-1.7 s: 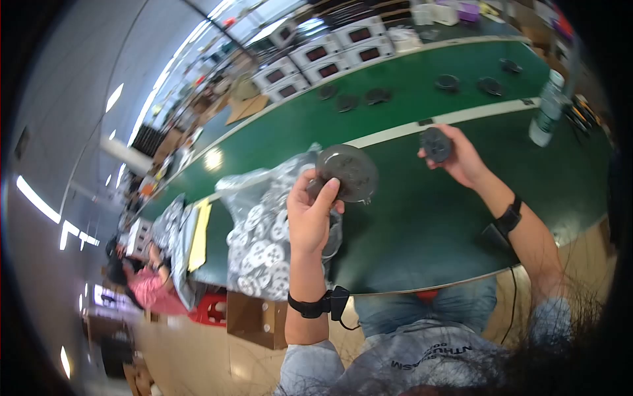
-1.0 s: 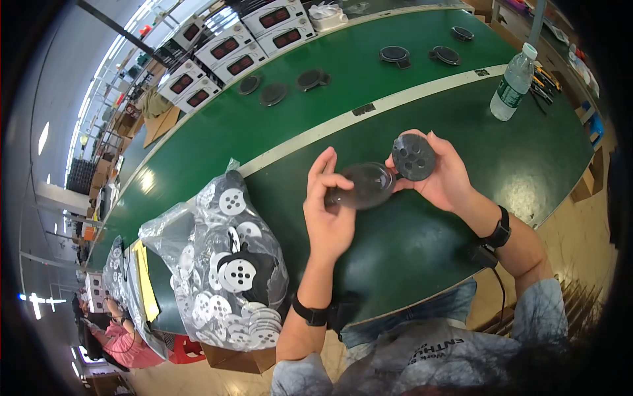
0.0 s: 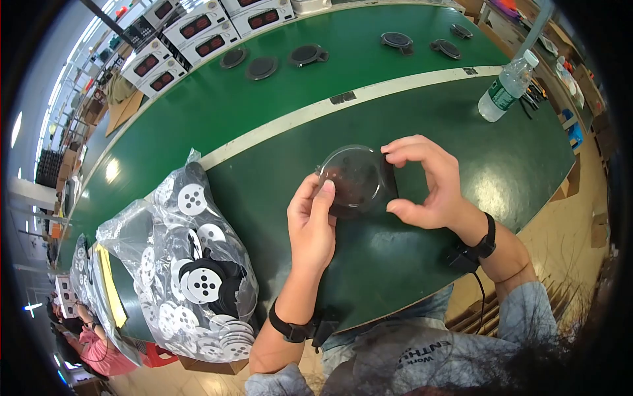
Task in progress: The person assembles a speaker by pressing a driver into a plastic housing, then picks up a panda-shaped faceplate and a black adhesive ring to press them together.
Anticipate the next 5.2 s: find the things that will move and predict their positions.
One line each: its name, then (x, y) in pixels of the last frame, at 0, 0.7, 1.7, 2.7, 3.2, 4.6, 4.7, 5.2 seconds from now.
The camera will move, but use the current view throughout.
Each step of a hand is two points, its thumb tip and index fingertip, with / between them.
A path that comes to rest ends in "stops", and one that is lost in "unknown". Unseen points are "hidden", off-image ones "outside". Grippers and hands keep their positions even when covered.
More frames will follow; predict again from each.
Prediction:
smoky translucent round plastic housing: (354, 179) (358, 179) (358, 185) (362, 201) (368, 203) (369, 187) (367, 187) (377, 189)
black round rubber pad: (389, 178) (387, 178) (375, 186) (403, 191) (417, 183) (384, 192) (383, 192) (390, 195)
left hand: (327, 182)/(337, 173) (345, 190)/(347, 179) (340, 189)/(345, 179) (383, 235)/(378, 234) (386, 241)/(388, 239) (351, 204)/(342, 174) (351, 204)/(342, 174) (368, 218)/(355, 184)
right hand: (389, 204)/(394, 159) (401, 190)/(381, 154) (386, 208)/(373, 181) (423, 225)/(418, 150) (455, 200)/(417, 133) (394, 214)/(389, 185) (393, 212)/(387, 187) (394, 216)/(393, 201)

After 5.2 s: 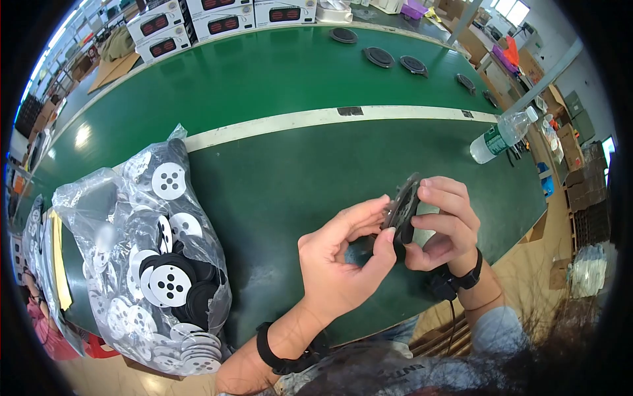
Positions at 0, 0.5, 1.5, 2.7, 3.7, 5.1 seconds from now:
smoky translucent round plastic housing: (403, 205) (410, 214) (414, 220) (411, 213) (399, 209) (392, 204)
black round rubber pad: (409, 213) (417, 219) (419, 224) (415, 219) (406, 220) (403, 214)
left hand: (386, 234)/(382, 196) (396, 244)/(394, 211) (393, 249)/(393, 213) (394, 250)/(390, 212) (381, 227)/(370, 208) (377, 223)/(370, 210)
right hand: (407, 234)/(416, 219) (407, 238)/(417, 225) (410, 244)/(419, 228) (409, 240)/(413, 222) (394, 244)/(409, 234) (397, 242)/(408, 216)

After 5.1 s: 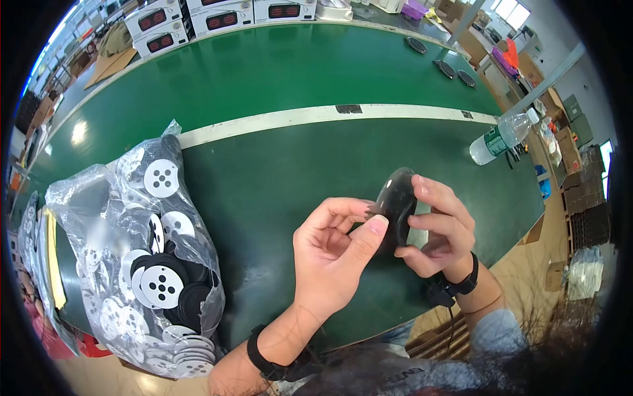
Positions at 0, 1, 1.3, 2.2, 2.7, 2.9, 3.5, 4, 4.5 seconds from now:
smoky translucent round plastic housing: (394, 205) (382, 220) (384, 221) (381, 225) (381, 225) (383, 222) (389, 212) (389, 219) (384, 206)
black round rubber pad: (405, 216) (401, 211) (409, 212) (391, 210) (391, 213) (393, 214) (393, 211) (393, 219) (390, 207)
left hand: (377, 224)/(370, 211) (367, 209)/(370, 211) (367, 207)/(371, 211) (363, 203)/(367, 208) (360, 203)/(371, 210) (365, 205)/(370, 208) (351, 195)/(365, 201) (351, 194)/(367, 198) (351, 195)/(356, 190)
right hand: (397, 244)/(410, 218) (408, 231)/(403, 216) (418, 224)/(411, 212) (403, 225)/(397, 214) (398, 230)/(394, 215) (394, 234)/(390, 215) (387, 238)/(389, 211) (400, 214)/(388, 191) (392, 225)/(410, 182)

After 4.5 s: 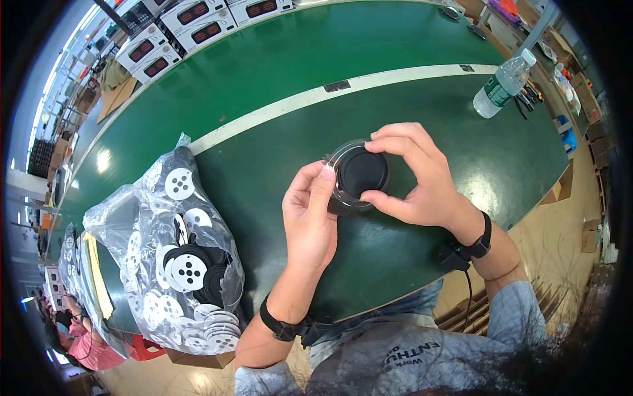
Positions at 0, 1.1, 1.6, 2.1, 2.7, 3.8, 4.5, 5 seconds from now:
smoky translucent round plastic housing: (358, 174) (353, 166) (358, 164) (363, 164) (365, 164) (364, 164) (360, 161) (368, 163)
black round rubber pad: (363, 174) (356, 165) (361, 164) (368, 166) (370, 167) (375, 175) (373, 172) (380, 184)
left hand: (325, 169)/(332, 163) (313, 168)/(317, 168) (323, 176)/(324, 175) (344, 187)/(334, 182) (347, 184)/(340, 183) (345, 183)/(337, 182) (342, 183)/(333, 182) (347, 200)/(333, 196)
right hand: (372, 192)/(375, 148) (373, 195)/(372, 136) (372, 190)/(377, 138) (372, 190)/(388, 136) (383, 158)/(388, 148) (393, 155)/(382, 153) (390, 156)/(385, 153) (400, 171)/(400, 166)

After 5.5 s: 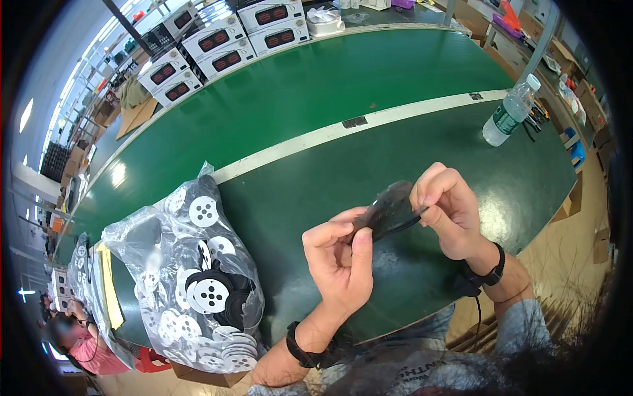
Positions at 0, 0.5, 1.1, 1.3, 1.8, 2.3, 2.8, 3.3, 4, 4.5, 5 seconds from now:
smoky translucent round plastic housing: (386, 208) (391, 207) (372, 209) (369, 205) (371, 214) (368, 213) (368, 214) (372, 216) stops
black round rubber pad: (401, 225) (402, 206) (388, 218) (387, 214) (396, 204) (381, 206) (387, 207) (387, 205) (386, 206) (386, 205) (385, 211)
left hand: (363, 234)/(354, 230) (374, 227)/(381, 213) (356, 225)/(338, 199) (361, 229)/(339, 199) (347, 211)/(353, 200) (345, 210)/(354, 205) (357, 221)/(357, 215) (355, 216)/(361, 212) (357, 215)/(366, 212) (357, 214)/(366, 213) (358, 215)/(360, 213)
right hand: (424, 214)/(426, 198) (395, 238)/(411, 190) (395, 239)/(397, 205) (394, 234)/(394, 203) (404, 212)/(394, 194) (393, 227)/(386, 194) (401, 220)/(394, 197) (402, 216)/(396, 198) (400, 215)/(394, 199) (401, 214)/(394, 200) (397, 225)/(386, 201)

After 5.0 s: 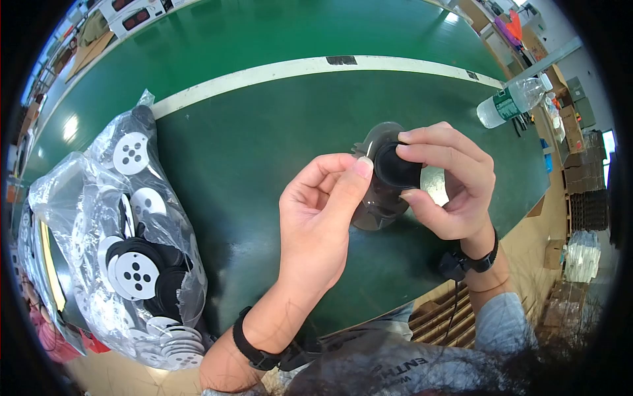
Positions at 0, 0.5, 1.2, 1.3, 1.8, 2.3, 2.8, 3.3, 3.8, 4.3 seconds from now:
smoky translucent round plastic housing: (386, 171) (386, 170) (407, 172) (409, 170) (396, 157) (399, 169) (400, 172) (397, 182) (400, 178) (409, 180)
black round rubber pad: (398, 166) (392, 175) (410, 176) (411, 174) (397, 161) (400, 176) (399, 182) (398, 189) (401, 184) (411, 189)
left hand: (361, 166)/(362, 163) (377, 179)/(361, 164) (400, 193)/(381, 147) (399, 191)/(382, 146) (374, 172)/(361, 136) (387, 184)/(378, 161) (386, 177)/(375, 165) (385, 182)/(373, 177) (388, 186)/(378, 164) (385, 190)/(393, 176)
right hand: (410, 189)/(406, 151) (392, 210)/(401, 155) (421, 161)/(421, 157) (430, 158)/(429, 159) (408, 179)/(394, 147) (412, 179)/(394, 156) (411, 188)/(400, 165) (409, 187)/(400, 176) (407, 194)/(399, 164) (413, 189)/(420, 168)

